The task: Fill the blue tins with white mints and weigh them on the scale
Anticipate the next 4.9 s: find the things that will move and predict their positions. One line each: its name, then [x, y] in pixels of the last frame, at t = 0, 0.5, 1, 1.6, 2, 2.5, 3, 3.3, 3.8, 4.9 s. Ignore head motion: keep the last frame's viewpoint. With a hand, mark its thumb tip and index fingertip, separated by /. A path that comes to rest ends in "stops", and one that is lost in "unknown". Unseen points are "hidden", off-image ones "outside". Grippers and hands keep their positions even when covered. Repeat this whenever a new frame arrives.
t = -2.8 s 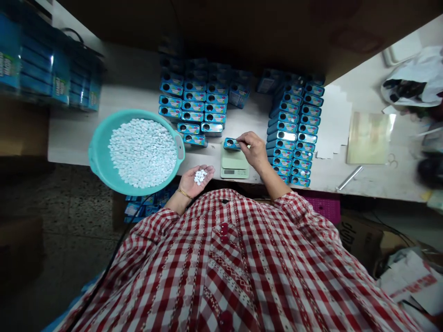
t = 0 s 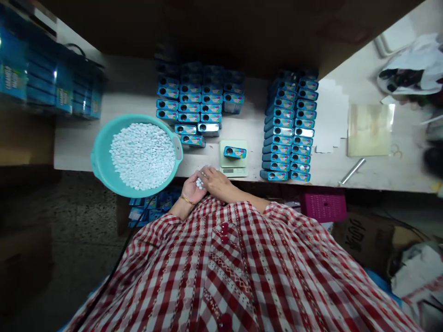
handful of white mints: [199, 184] [200, 187] [215, 165] [210, 170] [207, 180] [202, 192] [209, 176] [209, 178] [205, 193] hidden
left hand: [199, 172]/[207, 165] [202, 175]/[210, 170] [216, 157]/[220, 154] [211, 164]/[216, 158] [207, 171]/[213, 167] [205, 179]/[214, 174] [211, 166]/[219, 161] [210, 169]/[218, 164] [208, 179]/[218, 174] [199, 174]/[213, 171]
right hand: [204, 182]/[199, 174] [203, 185]/[201, 184] [228, 155]/[223, 153] [228, 157]/[223, 153] [218, 177]/[214, 173] [206, 190]/[203, 190] [228, 155]/[224, 154] [222, 168]/[218, 165] [209, 191]/[204, 190] [204, 193]/[203, 193]

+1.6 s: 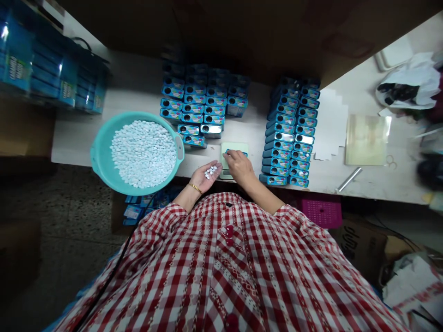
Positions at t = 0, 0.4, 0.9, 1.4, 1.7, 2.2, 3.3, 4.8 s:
handful of white mints: [210, 172] [206, 181] [201, 193] [210, 177] [209, 179] [204, 194] hidden hidden
left hand: [212, 165]/[216, 160] [207, 172]/[213, 169] [205, 180]/[214, 175] [212, 167]/[220, 163] [210, 170]/[219, 166] [207, 180]/[218, 176] [199, 175]/[213, 172] [173, 155]/[170, 152]
right hand: [229, 159]/[224, 155] [218, 178]/[214, 174] [205, 190]/[202, 190] [229, 157]/[225, 156] [222, 170]/[219, 166] [208, 192]/[204, 191] [203, 194]/[203, 194] [248, 159]/[243, 158]

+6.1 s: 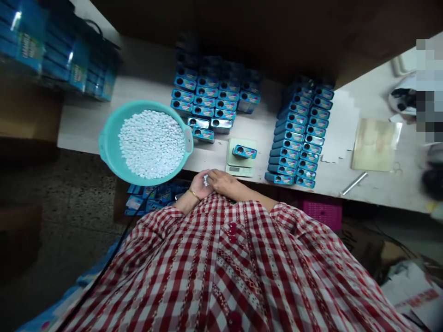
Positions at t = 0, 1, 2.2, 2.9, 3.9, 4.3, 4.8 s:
blue tin: [244, 151] [244, 151] [249, 131] [242, 146] [247, 111] stops
handful of white mints: [206, 180] [214, 169] [201, 165] [226, 154] [220, 146] [226, 156] [223, 143]
left hand: [211, 171]/[215, 170] [214, 162]/[219, 161] [205, 157]/[207, 156] [228, 143]/[232, 144] [221, 137]/[226, 136] [230, 147]/[230, 148] [226, 136]/[230, 135]
right hand: [209, 183]/[207, 182] [237, 154]/[230, 155] [250, 138]/[250, 128] [247, 150]/[240, 142] [251, 117]/[251, 108] [228, 152]/[225, 149] [250, 107]/[245, 107]

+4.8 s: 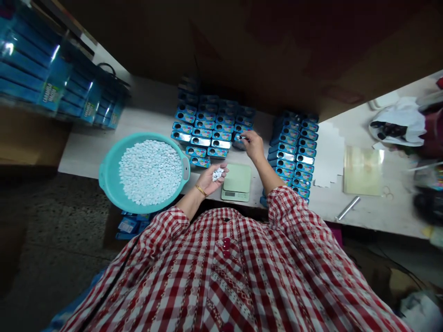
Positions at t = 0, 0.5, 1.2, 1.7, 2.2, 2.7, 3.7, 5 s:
blue tin: [264, 201] [271, 205] [239, 186] stops
handful of white mints: [218, 173] [214, 183] [206, 194] [196, 209] [199, 208] [221, 189] [201, 204] [205, 196]
left hand: [221, 166]/[225, 166] [216, 171]/[221, 177] [208, 186]/[213, 185] [201, 198]/[209, 194] [204, 198]/[213, 194] [221, 181]/[225, 178] [205, 195]/[211, 191] [206, 189]/[211, 185]
right hand: [244, 140]/[239, 139] [273, 209]/[273, 207] [227, 191]/[224, 187] [202, 208]/[199, 207] [204, 209]/[202, 209] [229, 187]/[224, 184] [206, 206]/[203, 205] [256, 176]/[254, 175]

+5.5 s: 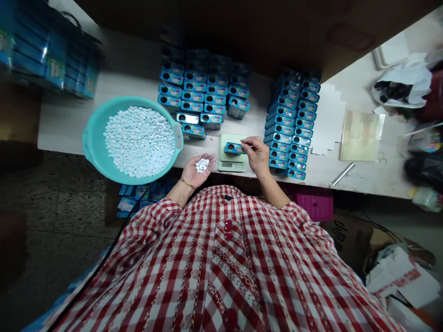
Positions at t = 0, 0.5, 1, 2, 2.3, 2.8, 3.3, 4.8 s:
blue tin: [235, 148] [235, 145] [235, 114] stops
blue tin: [278, 164] [278, 164] [268, 158] [236, 149] [235, 148] [235, 148] [235, 148] [225, 150]
handful of white mints: [202, 165] [205, 164] [196, 163] [208, 168] [198, 174] [206, 168] [207, 161] [211, 152]
left hand: [201, 157]/[207, 152] [206, 156]/[209, 155] [198, 157]/[200, 154] [208, 160]/[214, 158] [201, 163]/[209, 158] [208, 160]/[212, 156] [209, 154]/[215, 149] [210, 142]/[216, 139]
right hand: [242, 142]/[240, 143] [240, 148]/[238, 136] [261, 141]/[259, 138] [231, 157]/[228, 155] [204, 173]/[199, 168] [212, 165]/[207, 164] [231, 148]/[225, 147] [231, 157]/[226, 144]

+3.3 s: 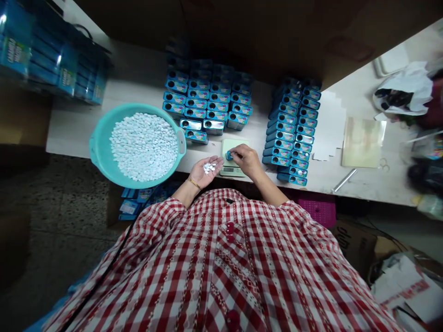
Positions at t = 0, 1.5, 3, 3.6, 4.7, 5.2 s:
handful of white mints: [209, 167] [213, 158] [203, 162] [197, 187] [205, 182] [212, 159]
left hand: [211, 159]/[217, 155] [212, 148]/[218, 145] [203, 154]/[206, 151] [201, 178]/[203, 177] [207, 173]/[209, 174] [212, 150]/[215, 151]
right hand: [232, 154]/[227, 153] [233, 163]/[228, 150] [241, 156]/[244, 147] [203, 186]/[202, 185] [223, 177]/[222, 168] [232, 162]/[230, 149]

